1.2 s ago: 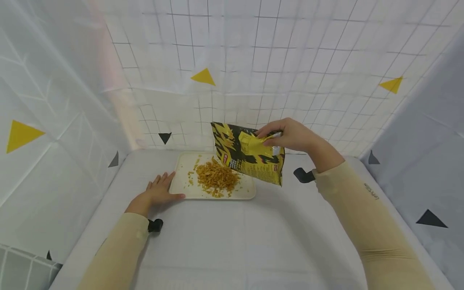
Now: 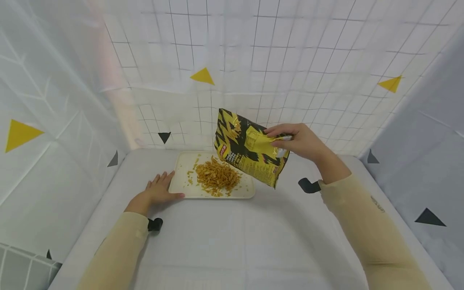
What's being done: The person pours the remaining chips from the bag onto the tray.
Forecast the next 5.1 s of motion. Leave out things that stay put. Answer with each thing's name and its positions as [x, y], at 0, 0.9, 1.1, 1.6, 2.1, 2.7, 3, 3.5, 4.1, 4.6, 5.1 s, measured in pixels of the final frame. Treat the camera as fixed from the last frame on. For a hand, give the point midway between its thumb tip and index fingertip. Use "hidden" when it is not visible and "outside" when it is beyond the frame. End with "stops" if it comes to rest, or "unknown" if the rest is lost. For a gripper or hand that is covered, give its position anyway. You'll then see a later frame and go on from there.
yellow and black chip bag: [252, 148] [269, 137] [274, 133] [290, 122] [286, 137] [292, 154] [298, 153] [308, 152] [321, 153] [336, 156] [316, 157]
right hand: [274, 142] [304, 145] [310, 142] [320, 139] [316, 149] [320, 159] [324, 161] [332, 161] [339, 161] [350, 161] [327, 163]

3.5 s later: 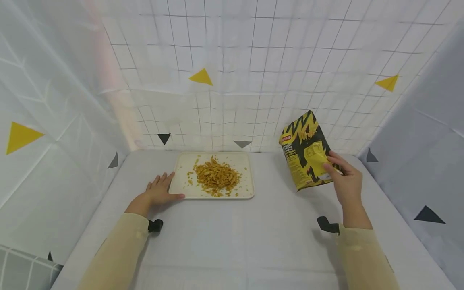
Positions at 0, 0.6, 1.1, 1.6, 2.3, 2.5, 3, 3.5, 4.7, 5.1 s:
yellow and black chip bag: [307, 151] [320, 152] [335, 154] [315, 156] [293, 167] [296, 171] [296, 172] [296, 171] [288, 174] [282, 173]
right hand: [331, 160] [338, 159] [348, 160] [326, 162] [300, 173] [297, 176] [293, 176] [289, 177] [282, 177] [282, 173]

